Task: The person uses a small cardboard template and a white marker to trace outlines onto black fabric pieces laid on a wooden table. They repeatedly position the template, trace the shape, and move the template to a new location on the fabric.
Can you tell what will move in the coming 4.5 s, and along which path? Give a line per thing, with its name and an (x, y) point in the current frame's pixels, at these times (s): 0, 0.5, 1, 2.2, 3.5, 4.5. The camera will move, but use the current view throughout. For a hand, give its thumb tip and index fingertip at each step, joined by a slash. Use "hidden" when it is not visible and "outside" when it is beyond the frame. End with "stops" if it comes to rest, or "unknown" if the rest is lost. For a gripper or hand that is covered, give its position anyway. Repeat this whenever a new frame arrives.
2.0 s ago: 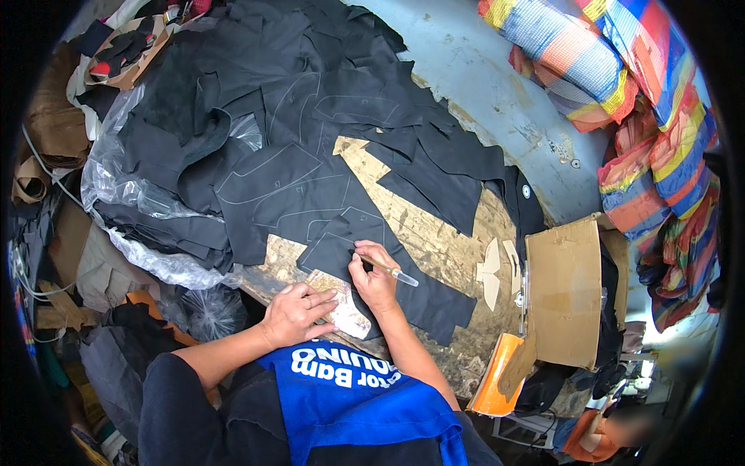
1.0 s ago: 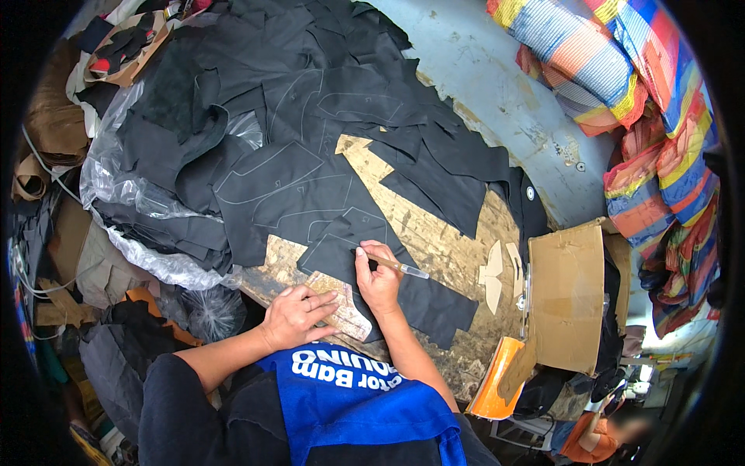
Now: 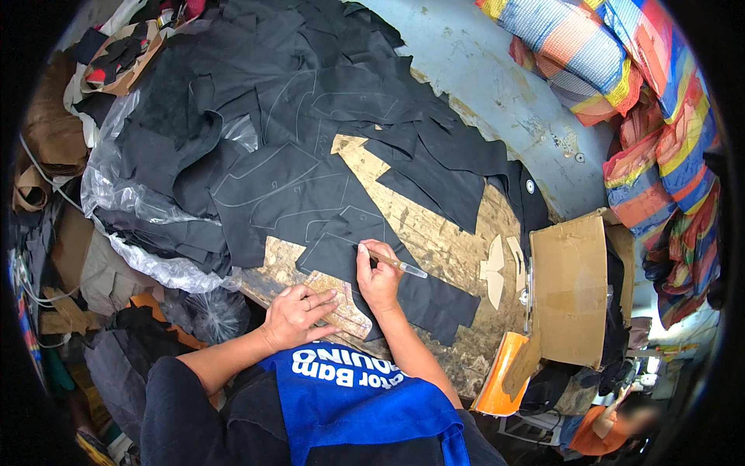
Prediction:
white marker pen: (395, 262) (483, 296) (497, 326) (390, 257) hidden (423, 301)
large speckled cardboard template: (340, 305) (340, 305) (340, 305) (340, 305) (401, 309) (415, 296)
left hand: (334, 329)/(334, 306) (331, 329)/(332, 305) (328, 326)/(330, 302) (335, 328)/(334, 305) (386, 316)/(391, 314) (418, 361)/(426, 338)
right hand: (361, 247)/(363, 245) (459, 274)/(457, 272) (475, 309)/(474, 310) (358, 244)/(359, 244) unknown

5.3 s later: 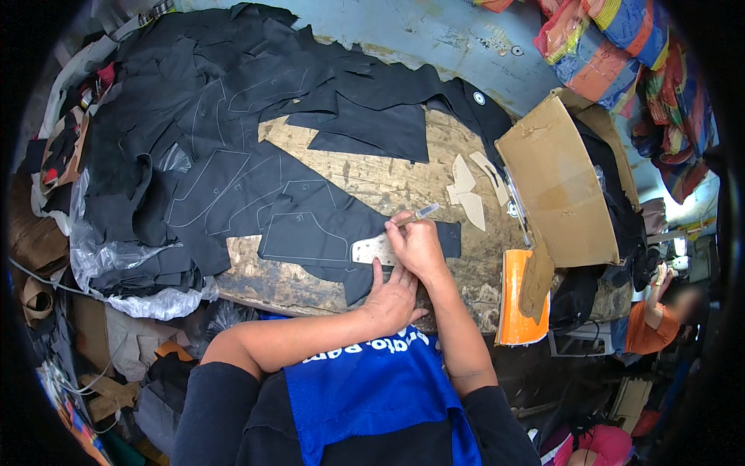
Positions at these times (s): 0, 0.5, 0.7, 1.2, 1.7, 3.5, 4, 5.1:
white marker pen: (413, 217) (451, 218) (466, 225) (411, 267) (472, 270) (460, 287) (453, 284) (382, 308)
large speckled cardboard template: (384, 249) (389, 246) (391, 244) (393, 248) (395, 249) (365, 303) (365, 303) (350, 299)
left hand: (423, 313)/(413, 270) (417, 306)/(412, 264) (414, 296)/(411, 266) (420, 221)/(407, 241) (422, 239)/(414, 231) (404, 263)/(402, 252) (400, 259)/(404, 243) (298, 255)/(270, 224)
right hand: (387, 224)/(391, 225) (423, 220)/(426, 222) (434, 225)/(434, 230) (374, 267)/(377, 264) (445, 263)/(446, 265) (425, 267)/(427, 269) (420, 267)/(423, 268) (362, 310)/(369, 283)

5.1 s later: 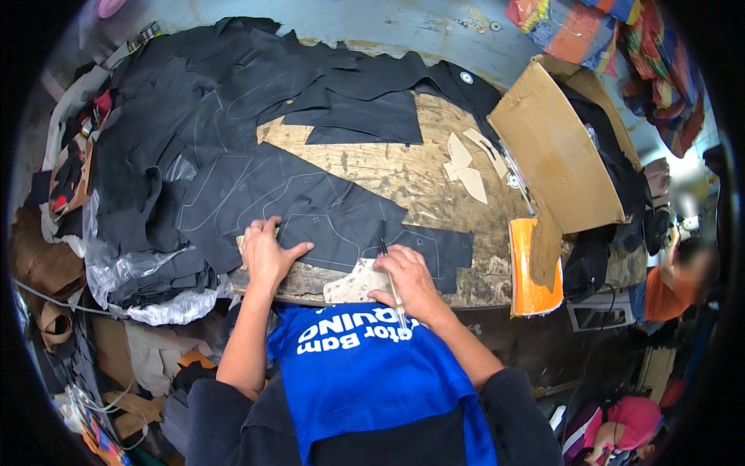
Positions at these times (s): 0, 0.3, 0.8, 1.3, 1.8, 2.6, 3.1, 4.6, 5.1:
white marker pen: (393, 289) (480, 295) (560, 277) (457, 279) (498, 210) (473, 227) (475, 210) (431, 180) (426, 178)
large speckled cardboard template: (361, 283) (430, 255) (547, 254) stops
long black fabric strip: (370, 248) (377, 251) (380, 247) (354, 249) (331, 185) (358, 178) (334, 226) (314, 235) (309, 242)
small cardboard template: (452, 171) (452, 171) (452, 171) (452, 171) (452, 171) (452, 171) (452, 171) (419, 162) (412, 164)
left hand: (307, 247)/(277, 221) (282, 246)/(276, 242) (285, 240)/(276, 231) (269, 244)/(265, 241) (217, 197)/(214, 190) (238, 186)/(236, 182) (238, 216)/(236, 215) (225, 220)/(223, 216) (219, 242)/(214, 234)
right hand: (374, 293)/(378, 265) (453, 261)/(467, 251) (567, 252)/(580, 255) (439, 257)/(452, 252) (455, 187)/(472, 173) (452, 199)/(469, 184) (472, 196)/(479, 191) (427, 173)/(428, 153) (414, 166)/(417, 162)

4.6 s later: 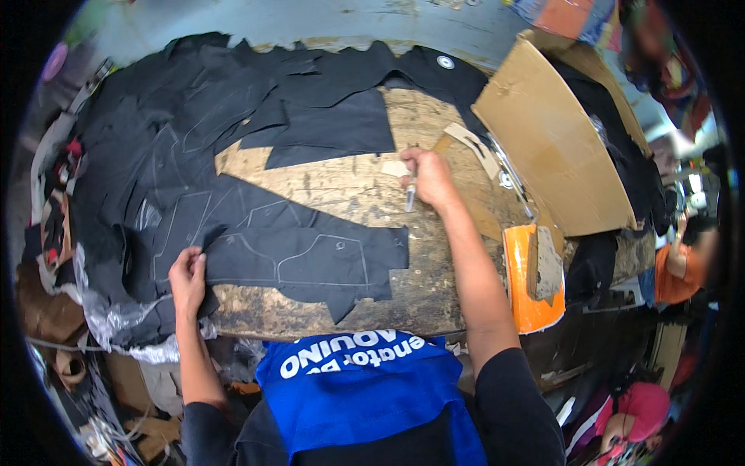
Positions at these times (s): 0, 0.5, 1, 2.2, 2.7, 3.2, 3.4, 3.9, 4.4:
white marker pen: (412, 186) (402, 191) (317, 273) (270, 223) (266, 223) (271, 222) (274, 227) (305, 245) (303, 238)
small cardboard template: (396, 169) (385, 177) (273, 263) (263, 254) (264, 254) (266, 254) stops
left hand: (200, 257)/(198, 253) (196, 283)/(190, 275) (289, 309)/(282, 291) (309, 295)/(282, 269) (308, 297)/(284, 282) (305, 299)/(285, 285) (306, 299)/(283, 275) (285, 289)/(271, 254) (262, 291)/(274, 254)
right hand: (407, 179)/(405, 157) (387, 178)/(390, 172) (298, 264)/(294, 245) (262, 258)/(268, 253) (252, 251)/(263, 252) (253, 239)/(258, 239) (256, 242)/(260, 239) (275, 265)/(277, 260) (279, 259)/(283, 253)

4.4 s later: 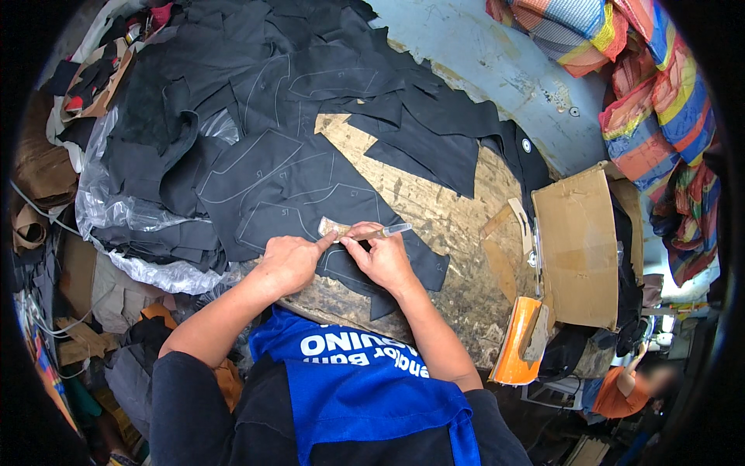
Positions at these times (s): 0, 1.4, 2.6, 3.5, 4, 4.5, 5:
white marker pen: (377, 233) (396, 231) (440, 320) (446, 260) (455, 271) (452, 295) (447, 298)
small cardboard template: (334, 230) (325, 256) (418, 273) (415, 270) (416, 270) (420, 271) (422, 270)
left hand: (305, 261)/(331, 232) (300, 297)/(320, 259) (392, 300)/(414, 273) (399, 304)/(402, 290) (397, 302)/(412, 275) (397, 302)/(417, 272) (394, 290)/(415, 265)
right hand: (345, 240)/(350, 236) (357, 234)/(358, 234) (438, 287)/(437, 280) (420, 260)/(421, 261) (432, 264)/(434, 265) (441, 276)/(444, 277) (422, 283)/(425, 280)

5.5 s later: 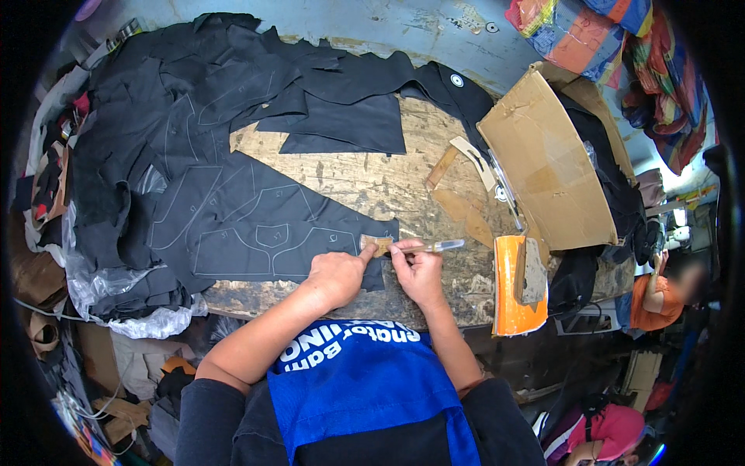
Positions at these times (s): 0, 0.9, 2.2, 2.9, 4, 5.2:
white marker pen: (426, 247) (427, 263) (431, 266) (402, 278) (553, 294) (677, 153)
long black fabric strip: (290, 252) (290, 252) (290, 252) (290, 252) (290, 252) (614, 113)
small cardboard template: (376, 246) (358, 290) (374, 246) (376, 247) hidden (532, 267)
left hand: (349, 276)/(369, 246) (336, 324)/(354, 293) (341, 276)/(373, 246) (351, 274)/(375, 249) (235, 269)/(193, 226) (303, 300)/(295, 247)
right hand: (391, 251)/(395, 251) (390, 252)/(391, 250) (399, 252)/(403, 250) (386, 251)/(388, 242) (557, 269)/(567, 268) (631, 104)/(628, 99)

